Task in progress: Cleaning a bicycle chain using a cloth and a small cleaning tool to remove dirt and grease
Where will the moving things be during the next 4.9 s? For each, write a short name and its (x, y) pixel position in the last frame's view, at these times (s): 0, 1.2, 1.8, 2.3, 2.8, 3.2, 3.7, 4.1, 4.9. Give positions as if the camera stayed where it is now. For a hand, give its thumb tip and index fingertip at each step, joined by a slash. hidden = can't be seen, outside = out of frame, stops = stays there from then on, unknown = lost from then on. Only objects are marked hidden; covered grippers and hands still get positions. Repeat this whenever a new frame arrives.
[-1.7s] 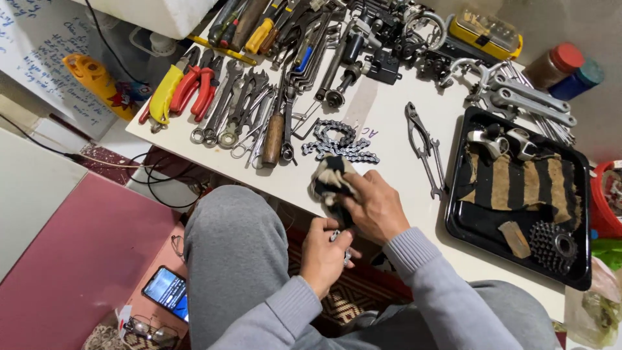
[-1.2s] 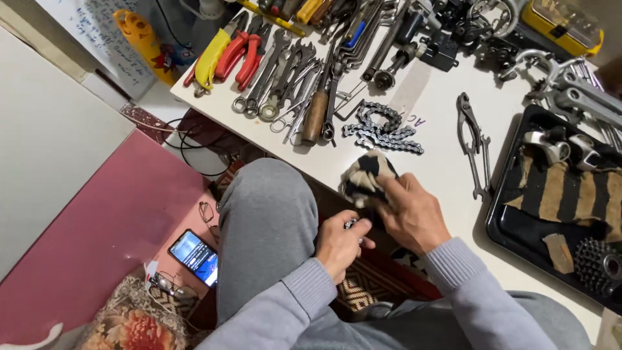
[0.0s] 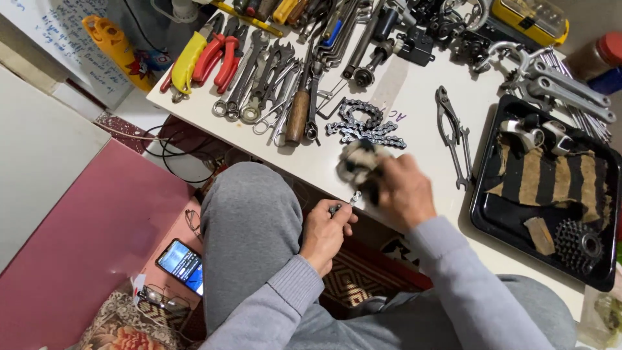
silver bicycle chain: (362, 130) (365, 131) (366, 133) (369, 130) (368, 130) (368, 130) (374, 136) (380, 124) (362, 136)
black and beige striped cloth: (361, 165) (349, 179) (355, 175) (370, 170) (368, 175) (385, 168) (363, 172) (399, 162) (413, 161)
left hand: (347, 206)/(347, 204) (348, 205)/(348, 205) (336, 197)/(337, 198) (342, 194)/(337, 190) (344, 198)/(342, 192) (346, 200)/(345, 193) (359, 198)/(357, 191) (373, 184)/(367, 183) (363, 194)/(359, 195)
right hand: (377, 181)/(376, 165) (361, 197)/(361, 180) (371, 194)/(371, 177) (378, 184)/(386, 169) (379, 189)/(385, 170) (396, 184)/(402, 169) (373, 196)/(369, 175) (406, 175)/(407, 154) (419, 166)/(424, 149)

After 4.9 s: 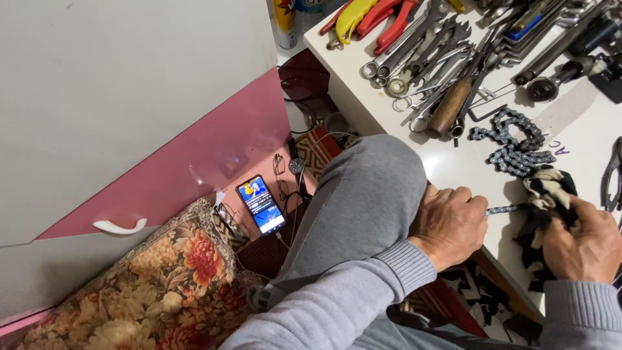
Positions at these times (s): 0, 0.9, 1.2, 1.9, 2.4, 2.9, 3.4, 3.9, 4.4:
black and beige striped cloth: (546, 204) (542, 205) (505, 200) (543, 207) (570, 213) (535, 208) (544, 212) (529, 203) (536, 208)
left hand: (483, 217)/(476, 216) (472, 216)/(463, 215) (471, 221)/(469, 216) (496, 210)/(493, 213) (466, 194)/(468, 199) (504, 218)/(506, 209) (487, 231)/(478, 222) (492, 230)/(485, 219) (473, 221)/(482, 217)
right hand: (554, 213)/(567, 197) (554, 216)/(565, 201) (512, 222)/(526, 204) (547, 224)/(560, 211) (573, 224)/(589, 210) (535, 227)/(557, 198) (551, 228)/(561, 209) (536, 225)/(548, 202) (543, 227)/(555, 206)

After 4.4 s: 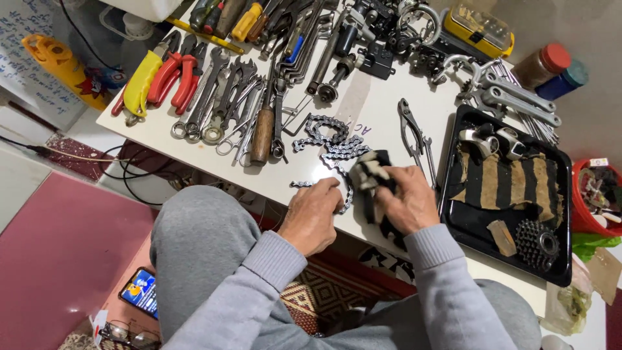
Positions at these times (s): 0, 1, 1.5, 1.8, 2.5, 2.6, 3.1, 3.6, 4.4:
black and beige striped cloth: (371, 181) (378, 192) (364, 190) (346, 188) (366, 182) (339, 191) (340, 187) (414, 187) (380, 193)
left hand: (332, 216)/(337, 209) (331, 197)/(324, 190) (330, 198)/(324, 190) (328, 199)/(324, 191) (330, 197)/(324, 187) (321, 196)/(321, 188) (324, 196)/(321, 186) (335, 198)/(337, 185) (347, 203)/(346, 196)
right hand: (382, 193)/(382, 173) (388, 199)/(380, 177) (380, 199)/(370, 178) (367, 203)/(354, 184) (378, 196)/(374, 174) (354, 208)/(345, 191) (356, 202)/(344, 187) (417, 172)/(422, 156) (391, 197)/(386, 179)

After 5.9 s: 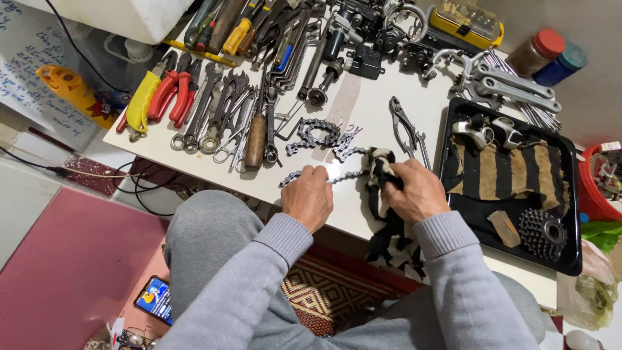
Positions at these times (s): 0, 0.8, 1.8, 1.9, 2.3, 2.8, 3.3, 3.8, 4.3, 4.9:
silver bicycle chain: (338, 149) (328, 148) (333, 149) (331, 145) (330, 144) (327, 144) (321, 145) (322, 146) (315, 144) (315, 147)
black and beige striped cloth: (381, 183) (357, 182) (360, 187) (367, 187) (366, 188) (360, 184) (348, 183) (347, 182) (358, 175) (356, 177)
left hand: (328, 187)/(323, 183) (355, 204)/(342, 201) (348, 208)/(342, 200) (348, 210)/(342, 203) (351, 216)/(339, 211) (352, 207)/(340, 201) (341, 207)/(336, 198) (352, 214)/(338, 210) (346, 210)/(337, 196) (344, 209)/(338, 202)
right hand: (388, 187)/(388, 173) (373, 196)/(365, 178) (369, 201)/(360, 177) (380, 190)/(374, 171) (377, 194)/(371, 176) (371, 194)/(368, 176) (364, 203)/(352, 184) (366, 200)/(350, 174) (375, 188)/(367, 166) (379, 188)/(369, 171)

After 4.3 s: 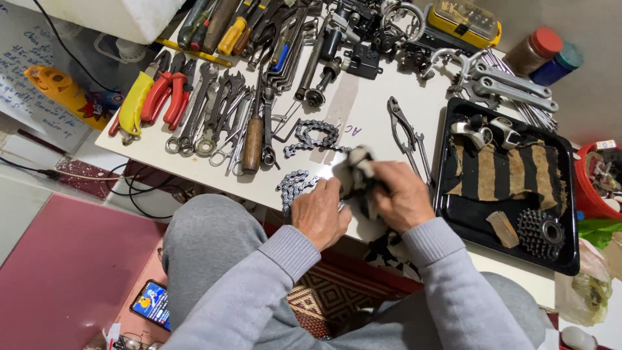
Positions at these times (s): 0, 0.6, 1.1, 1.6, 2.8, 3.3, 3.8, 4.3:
silver bicycle chain: (313, 146) (314, 149) (298, 179) stops
black and beige striped cloth: (357, 177) (355, 178) (353, 161) (385, 183) (364, 187) (356, 186) (353, 191) (355, 190)
left hand: (346, 212)/(336, 198) (343, 212)/(337, 204) (350, 213)/(338, 210) (348, 213)/(337, 209) (345, 205)/(339, 201) (340, 199)/(336, 196) (335, 198)/(339, 182) (341, 198)/(344, 180)
right hand: (375, 190)/(367, 168) (378, 189)/(368, 172) (357, 174)/(359, 150) (389, 186)/(392, 173) (379, 198)/(372, 191) (375, 196)/(366, 192) (367, 209)/(365, 195) (369, 207)/(364, 193)

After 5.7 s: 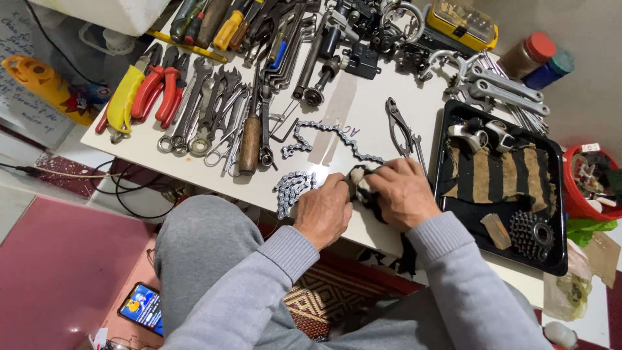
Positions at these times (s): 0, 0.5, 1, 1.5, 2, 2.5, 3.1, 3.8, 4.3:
black and beige striped cloth: (363, 187) (359, 192) (372, 187) (362, 200) (367, 192) (375, 197) (375, 192) (384, 191) (361, 192)
left hand: (347, 207)/(344, 200) (344, 208)/(344, 198) (350, 213)/(343, 209) (348, 213)/(352, 194) (350, 213)/(347, 205) (349, 210)/(341, 205) (349, 205)/(344, 200) (344, 200)/(338, 195) (343, 195)/(341, 194)
right hand: (383, 192)/(376, 190) (374, 209)/(369, 200) (386, 192)/(383, 187) (374, 218)/(374, 205) (385, 205)/(381, 196) (388, 208)/(389, 199) (388, 204)/(388, 190) (394, 205)/(395, 192) (375, 198)/(375, 193)

